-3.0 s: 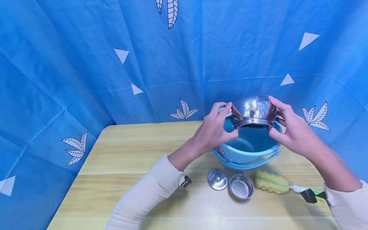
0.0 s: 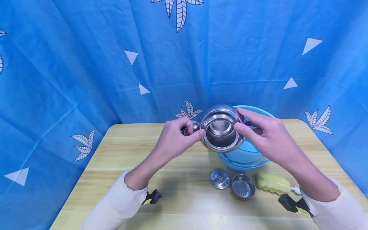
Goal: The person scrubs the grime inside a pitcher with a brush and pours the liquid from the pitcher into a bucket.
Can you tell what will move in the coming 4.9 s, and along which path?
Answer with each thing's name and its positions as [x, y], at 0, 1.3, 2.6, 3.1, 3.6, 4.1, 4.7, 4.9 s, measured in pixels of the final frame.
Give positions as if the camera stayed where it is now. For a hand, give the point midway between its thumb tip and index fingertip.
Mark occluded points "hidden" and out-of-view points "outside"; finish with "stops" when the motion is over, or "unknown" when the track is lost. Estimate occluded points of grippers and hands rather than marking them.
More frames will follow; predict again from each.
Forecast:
stainless steel pitcher: [221, 128] [194, 146] [185, 156] stops
left hand: [194, 134] [172, 150] [168, 151] [169, 150] stops
right hand: [234, 119] [204, 139] [192, 145] stops

